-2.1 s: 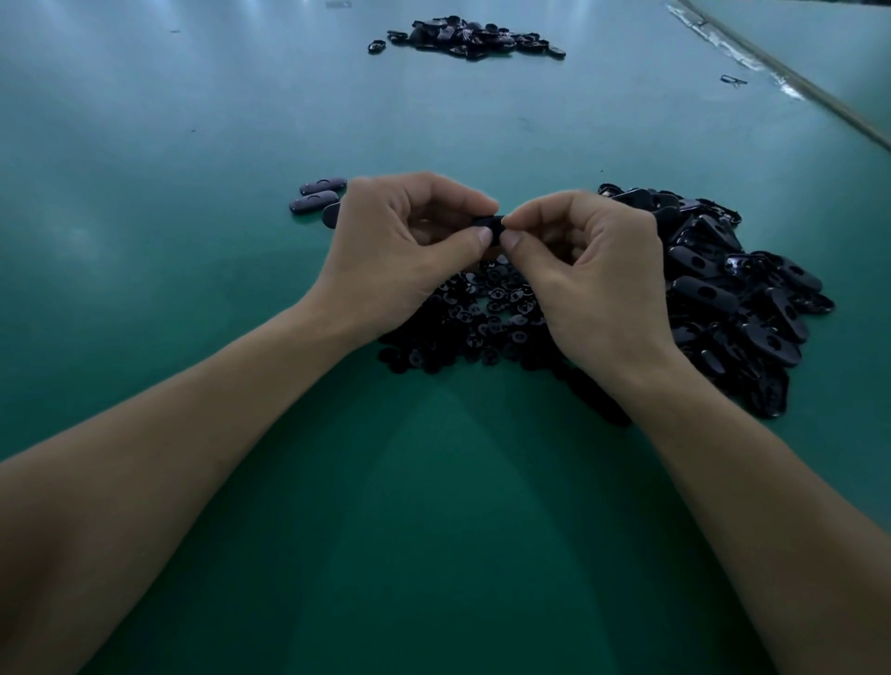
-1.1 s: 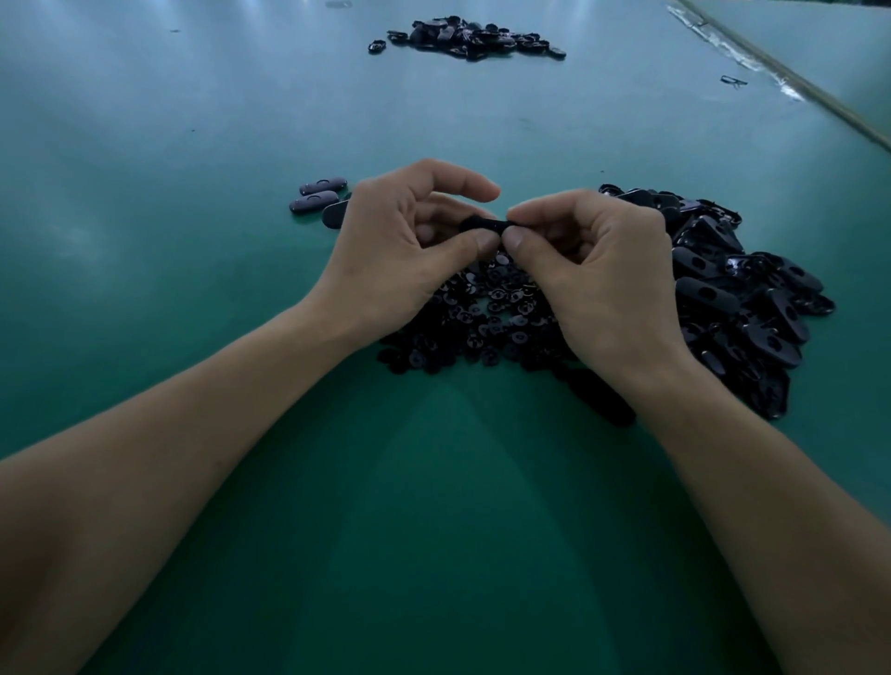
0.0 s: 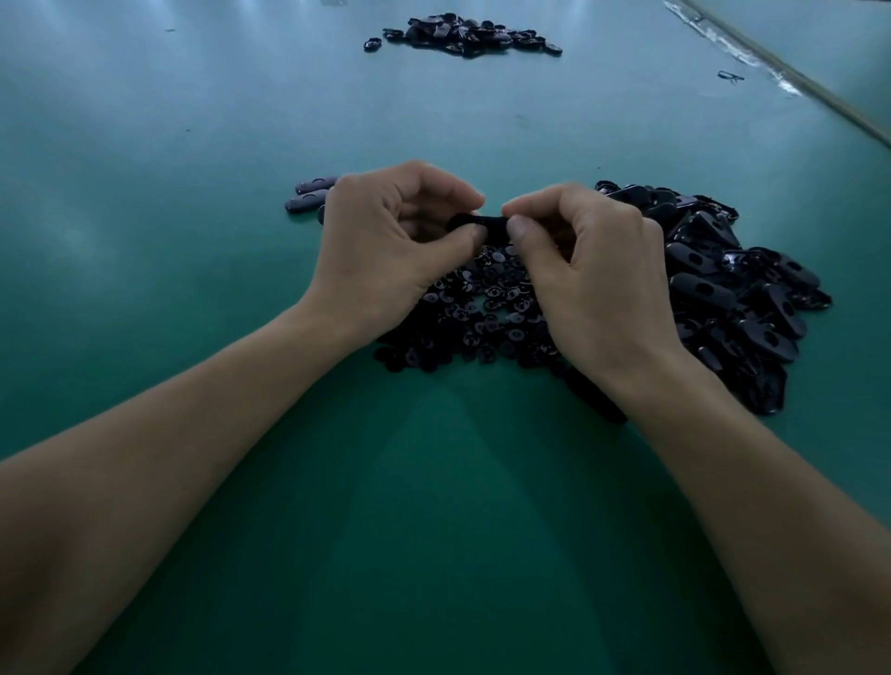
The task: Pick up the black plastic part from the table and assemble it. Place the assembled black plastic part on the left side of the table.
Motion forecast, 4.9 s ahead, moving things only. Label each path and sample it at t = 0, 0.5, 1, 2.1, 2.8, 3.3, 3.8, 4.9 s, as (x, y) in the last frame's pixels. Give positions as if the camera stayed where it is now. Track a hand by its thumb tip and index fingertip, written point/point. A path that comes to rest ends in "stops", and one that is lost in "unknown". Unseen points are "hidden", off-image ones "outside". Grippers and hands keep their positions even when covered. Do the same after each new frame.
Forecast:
black oval plastic part: (480, 227) (360, 179) (356, 193) hidden hidden hidden hidden hidden
black oval plastic part: hidden (555, 259) (554, 260) (500, 233) (469, 220) (454, 219) (467, 204) (495, 216)
left hand: (477, 229)/(477, 204) (378, 165)/(374, 158) (375, 189)/(362, 181) (481, 224)/(485, 215) (493, 232)/(493, 198) (458, 188)/(450, 178) (458, 188)/(449, 176) (480, 229)/(482, 200)
right hand: (521, 212)/(506, 206) (583, 251)/(582, 250) (537, 247)/(552, 250) (510, 233)/(497, 215) (523, 224)/(511, 202) (483, 278)/(493, 281) (516, 224)/(520, 234) (524, 212)/(527, 201)

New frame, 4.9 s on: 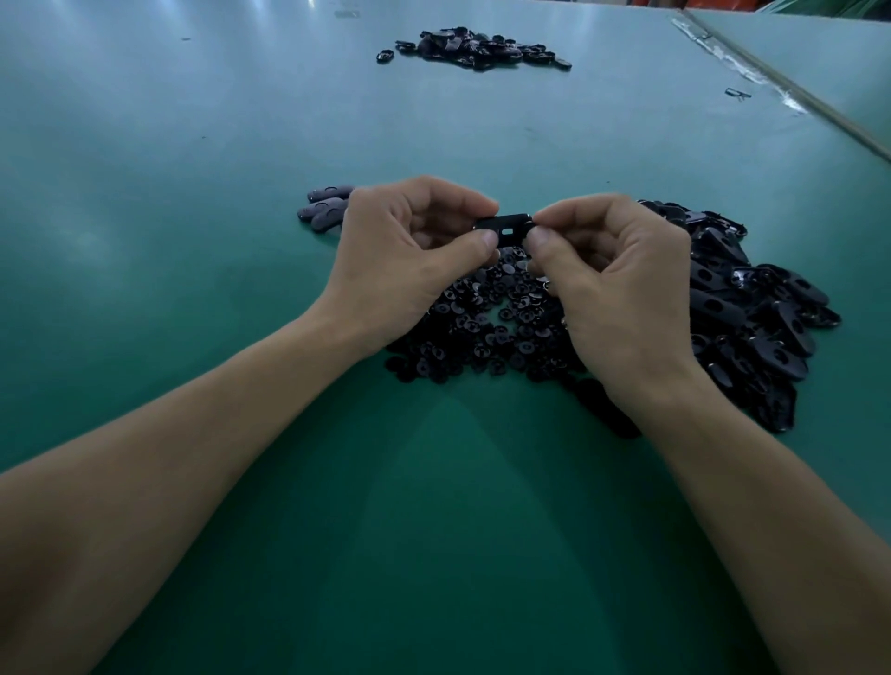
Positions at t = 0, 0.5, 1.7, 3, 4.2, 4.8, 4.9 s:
black oval plastic part: (504, 230) (498, 228) (505, 245) (499, 238) (366, 184) (362, 202) (364, 202)
left hand: (488, 242)/(491, 214) (482, 238)/(484, 213) (502, 263)/(511, 234) (502, 255)/(504, 220) (371, 174)/(381, 162) (370, 191)/(364, 180) (374, 182)/(369, 182)
right hand: (532, 226)/(537, 216) (531, 222)/(524, 214) (518, 249)/(538, 255) (514, 243)/(514, 240) (584, 273)/(591, 273) (613, 272)/(578, 243) (609, 263)/(577, 239)

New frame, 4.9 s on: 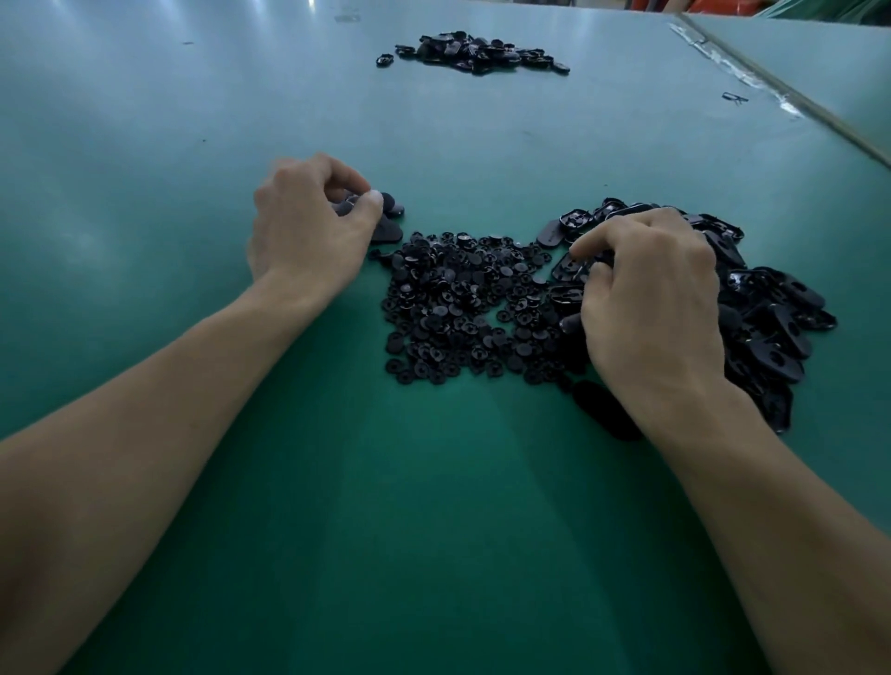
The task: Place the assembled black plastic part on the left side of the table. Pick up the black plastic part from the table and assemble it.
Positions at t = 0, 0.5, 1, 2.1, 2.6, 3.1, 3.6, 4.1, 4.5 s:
black oval plastic part: hidden (497, 253) (505, 243) (469, 216) (492, 240) (501, 240) stops
left hand: (375, 185)/(370, 185) (476, 213)/(483, 224) (490, 235)/(499, 217) (460, 210)/(460, 198) (482, 235)/(487, 214) (483, 246)/(495, 225) (488, 259)/(501, 237) stops
right hand: (609, 265)/(576, 241) (512, 265)/(502, 248) (523, 244)/(519, 220) (503, 282)/(497, 282) (510, 262)/(511, 248) (514, 246)/(510, 220) (517, 253)/(506, 245) (520, 243)/(518, 239) (513, 250)/(511, 243)

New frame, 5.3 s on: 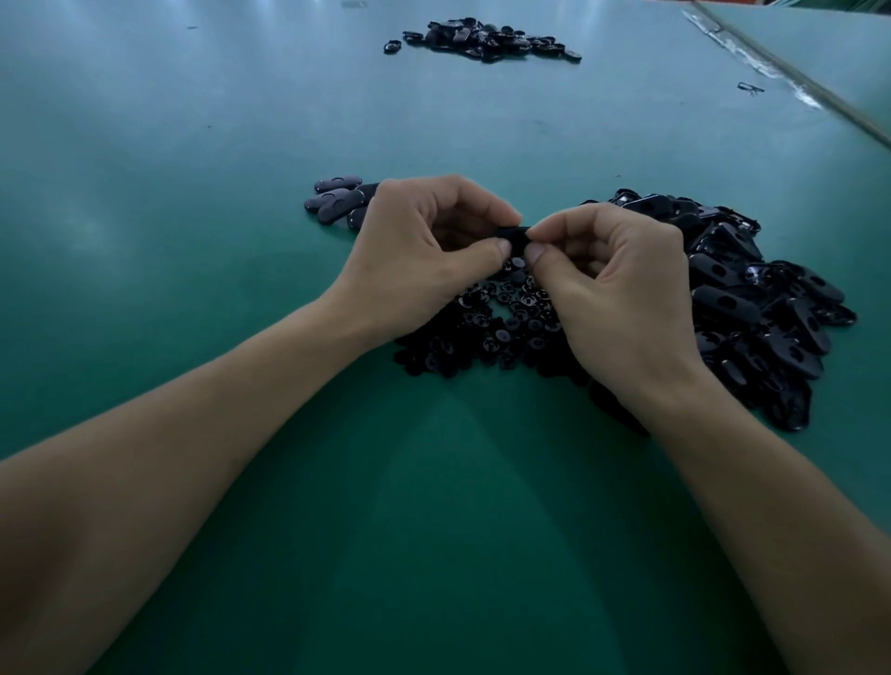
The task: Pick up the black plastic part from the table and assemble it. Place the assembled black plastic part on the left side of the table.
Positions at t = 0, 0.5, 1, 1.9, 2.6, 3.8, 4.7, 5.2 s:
black oval plastic part: (512, 238) (509, 237) (502, 234) (513, 231) (510, 234) (376, 195) hidden hidden
black oval plastic part: hidden hidden hidden hidden hidden (590, 270) (577, 264) (522, 246)
left hand: (502, 248)/(514, 225) (497, 249)/(512, 224) (512, 249)/(515, 223) (512, 246)/(516, 213) (507, 250)/(512, 218) (387, 188)/(384, 169) (470, 209)/(462, 224) (504, 195)/(502, 228)
right hand: (529, 240)/(526, 235) (528, 241)/(524, 236) (528, 247)/(511, 227) (531, 237)/(530, 220) (527, 240)/(527, 238) (580, 255)/(581, 259) (579, 254)/(570, 227) (526, 250)/(539, 241)

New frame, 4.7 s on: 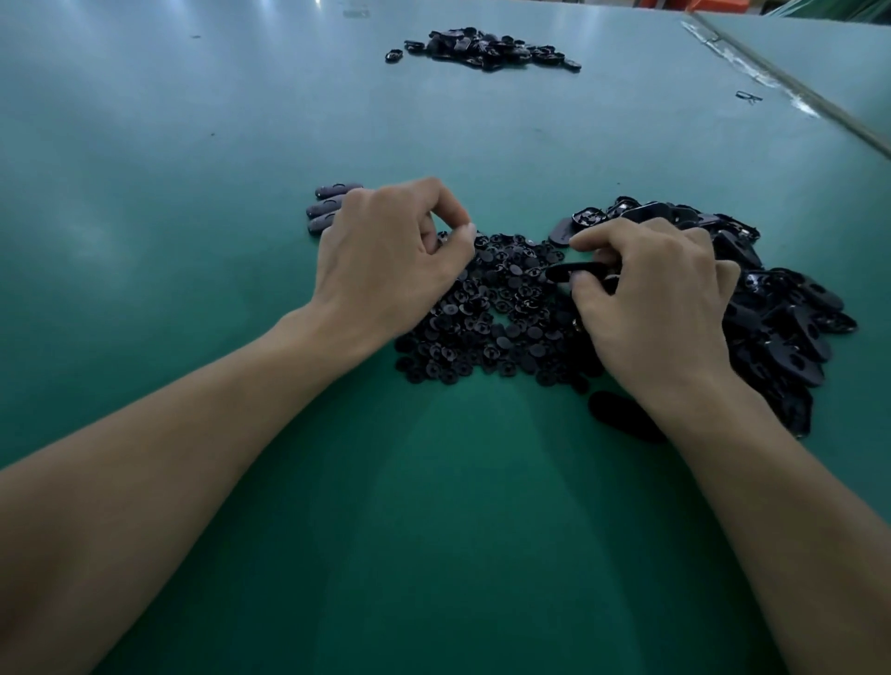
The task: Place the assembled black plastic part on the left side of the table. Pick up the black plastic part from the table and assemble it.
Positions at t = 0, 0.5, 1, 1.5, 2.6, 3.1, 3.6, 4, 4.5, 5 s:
black oval plastic part: (578, 271) (523, 254) (512, 252) (520, 236) (488, 219) (516, 233) (475, 207) (481, 216) (492, 224) (510, 239)
left hand: (471, 217)/(464, 232) (505, 204)/(503, 236) (501, 226)/(513, 210) (510, 244)/(517, 217) (477, 213)/(492, 191) (497, 240)/(514, 202) (465, 210)/(476, 182) (469, 215)/(485, 190) (477, 225)/(490, 197) (491, 243)/(507, 215)
right hand: (579, 261)/(571, 234) (527, 258)/(539, 250) (520, 257)/(522, 234) (549, 226)/(546, 217) (526, 254)/(524, 266) (540, 237)/(554, 217) (532, 269)/(519, 259) (497, 298)/(500, 295) (539, 233)/(533, 255) (535, 247)/(528, 229)

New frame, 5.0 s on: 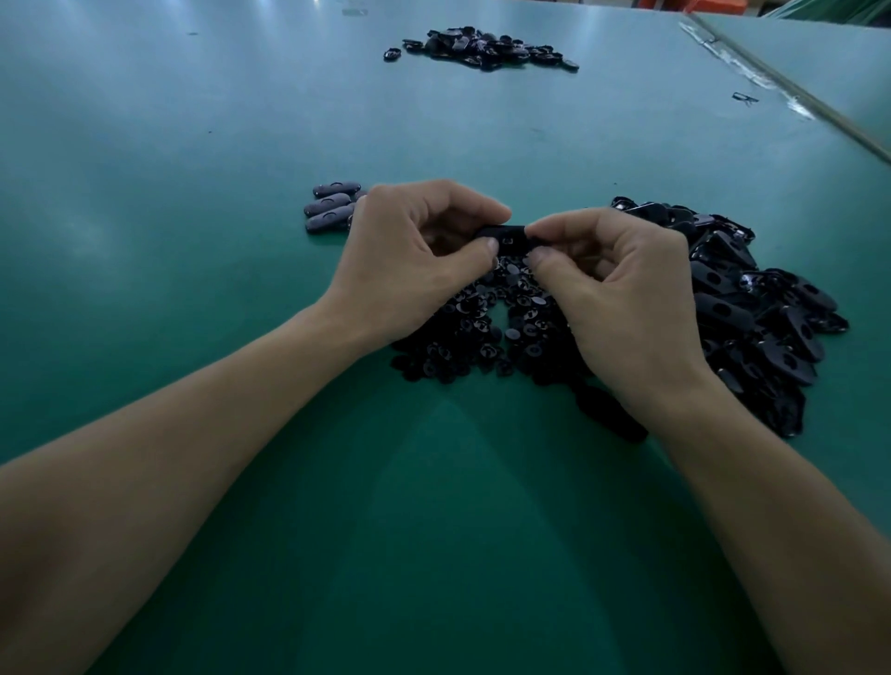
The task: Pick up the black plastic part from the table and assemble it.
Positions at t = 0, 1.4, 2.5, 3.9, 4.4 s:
black oval plastic part: (508, 239) (506, 250) (509, 246) (503, 259) (378, 197)
left hand: (490, 243)/(506, 216) (495, 260)/(518, 231) (504, 257)/(513, 220) (502, 264)/(507, 243) (397, 183)/(397, 175)
right hand: (533, 247)/(526, 230) (520, 254)/(512, 244) (522, 256)/(523, 238) (524, 262)/(515, 246) (593, 282)/(595, 285)

